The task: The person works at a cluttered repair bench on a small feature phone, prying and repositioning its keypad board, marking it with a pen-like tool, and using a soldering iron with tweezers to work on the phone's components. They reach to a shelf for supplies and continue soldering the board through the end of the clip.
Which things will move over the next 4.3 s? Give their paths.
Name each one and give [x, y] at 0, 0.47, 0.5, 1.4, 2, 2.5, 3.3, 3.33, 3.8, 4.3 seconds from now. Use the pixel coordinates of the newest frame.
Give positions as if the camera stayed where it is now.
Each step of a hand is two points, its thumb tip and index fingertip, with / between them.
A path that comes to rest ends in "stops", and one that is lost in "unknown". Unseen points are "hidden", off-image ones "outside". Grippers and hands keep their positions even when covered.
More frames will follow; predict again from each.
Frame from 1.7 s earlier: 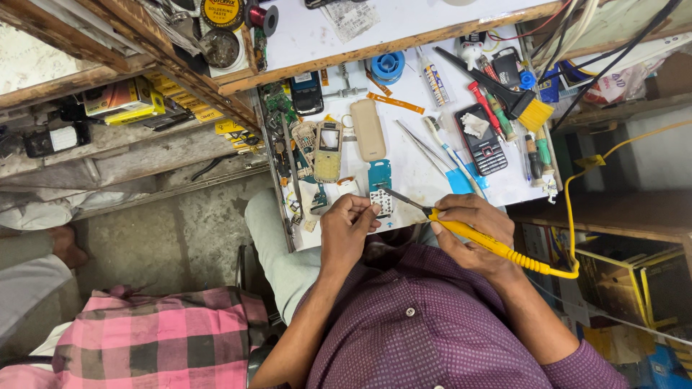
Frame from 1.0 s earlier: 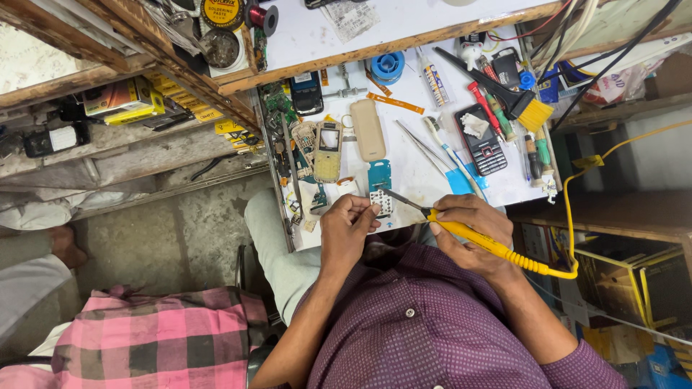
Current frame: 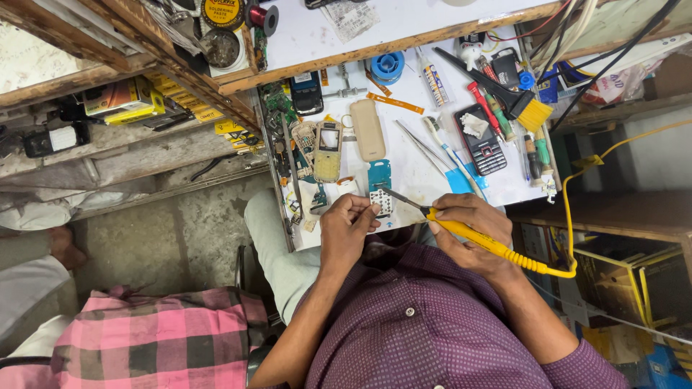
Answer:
yellow soldering iron: [466, 232] [466, 232] [466, 232] [465, 232] [465, 232] [464, 231] [537, 194] [538, 194] [533, 190] [531, 191]
right hand: [430, 220]/[441, 214] [431, 221]/[441, 213] [431, 221]/[441, 213] [430, 222]/[439, 214] [429, 221]/[439, 214] [429, 220]/[439, 213] [511, 184]/[530, 183] [513, 184]/[532, 183] [505, 183]/[522, 172] [500, 186]/[517, 176]

